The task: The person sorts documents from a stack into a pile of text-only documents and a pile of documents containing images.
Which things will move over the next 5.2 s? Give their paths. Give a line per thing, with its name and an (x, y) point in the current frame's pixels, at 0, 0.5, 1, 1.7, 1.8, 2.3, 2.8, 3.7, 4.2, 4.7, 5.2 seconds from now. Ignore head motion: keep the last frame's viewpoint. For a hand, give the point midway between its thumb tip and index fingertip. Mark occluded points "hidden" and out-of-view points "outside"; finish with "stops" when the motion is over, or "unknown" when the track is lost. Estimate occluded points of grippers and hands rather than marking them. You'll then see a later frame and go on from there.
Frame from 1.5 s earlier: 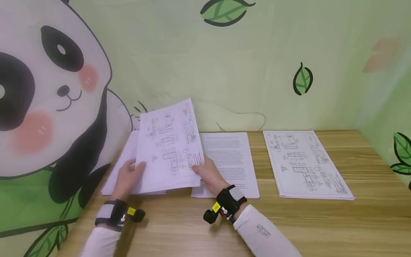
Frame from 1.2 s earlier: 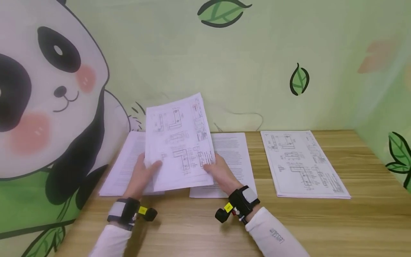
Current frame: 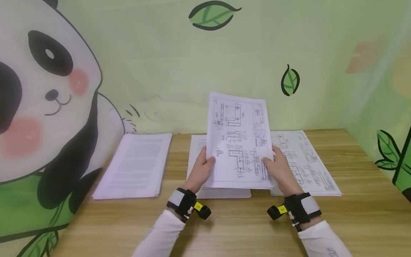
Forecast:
technical drawing sheet: (239, 142) (269, 143) (292, 156) (292, 161) stops
left hand: (211, 147) (241, 153) (262, 171) (264, 179) (264, 179) (251, 167) (212, 153) (150, 151) (131, 165) (127, 174) (131, 176)
right hand: (259, 148) (290, 147) unknown

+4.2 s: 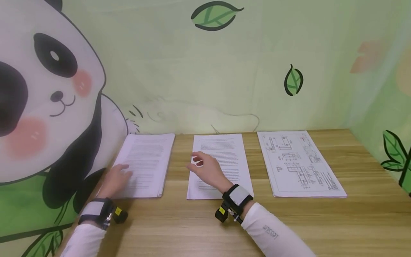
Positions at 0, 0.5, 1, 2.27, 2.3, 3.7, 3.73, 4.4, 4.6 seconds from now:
full-page text sheet: (139, 164) (139, 164) (142, 164) (160, 150) (160, 148) (219, 164) stops
left hand: (134, 165) (130, 174) (134, 176) (137, 161) (138, 160) (192, 170) (192, 170) (186, 168) (178, 164)
right hand: (188, 157) (176, 166) (172, 170) (183, 162) (184, 161) unknown

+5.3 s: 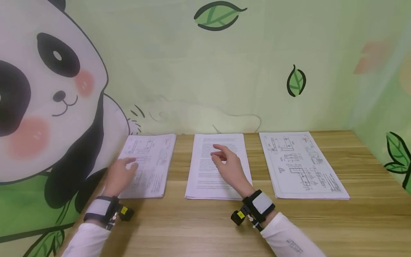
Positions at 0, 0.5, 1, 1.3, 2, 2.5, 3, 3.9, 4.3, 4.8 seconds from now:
technical drawing sheet: (141, 165) (141, 165) (141, 165) (147, 165) (156, 164) (163, 154) (183, 140) (261, 128) (286, 143) (297, 159)
left hand: (140, 158) (131, 171) (133, 173) (137, 174) (146, 175) (143, 166) (161, 155) (226, 156) (250, 166) (266, 176)
right hand: (210, 149) (185, 160) (177, 170) (176, 170) (177, 174) (189, 164) (209, 156) (280, 143) (304, 155) (316, 163)

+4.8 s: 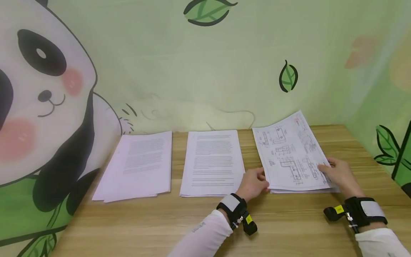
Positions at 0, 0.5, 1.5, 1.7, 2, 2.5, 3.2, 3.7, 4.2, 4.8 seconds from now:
partly filled text sheet: (140, 165) (140, 165) (140, 165) (140, 165) (140, 165) (140, 165) (142, 163) (146, 163) (150, 163) (158, 147)
left hand: (260, 172) (262, 175) (197, 147) (177, 145) (153, 147) (133, 163) (129, 178) (133, 176) (138, 175) (133, 160)
right hand: (309, 158) (314, 160) (266, 142) (250, 142) (223, 145) (192, 153) (170, 166) (168, 167) (168, 172) (180, 162)

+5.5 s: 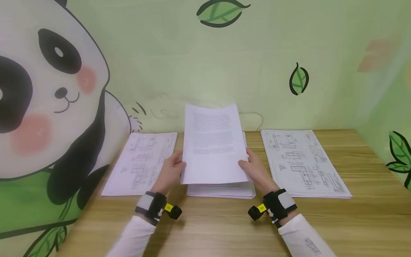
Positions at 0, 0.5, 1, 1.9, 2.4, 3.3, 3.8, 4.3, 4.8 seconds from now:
partly filled text sheet: (214, 144) (222, 162) stops
technical drawing sheet: (144, 163) (144, 163) (144, 163) (144, 163) (144, 163) (148, 162) (155, 162) (160, 154) (182, 142)
left hand: (184, 153) (193, 163) (192, 168) (137, 151) (128, 167) (135, 174) (141, 175) (136, 167) (160, 157)
right hand: (235, 152) (240, 163) (241, 169) (211, 149) (185, 159) (170, 168) (174, 170) (182, 165) (206, 157)

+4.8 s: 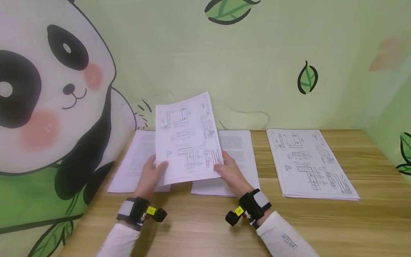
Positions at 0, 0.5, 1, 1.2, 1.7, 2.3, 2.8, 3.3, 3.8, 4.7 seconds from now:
technical drawing sheet: (187, 140) (224, 140) (252, 139) (264, 141) (291, 148) (304, 160) (305, 162) stops
left hand: (165, 154) (196, 150) (221, 149) (234, 152) (261, 165) (273, 173) (273, 173) (257, 160) (207, 147) (136, 162)
right hand: (211, 155) (249, 151) (273, 148) (286, 146) (314, 150) (325, 159) (331, 162) (305, 153) (260, 150) (191, 162)

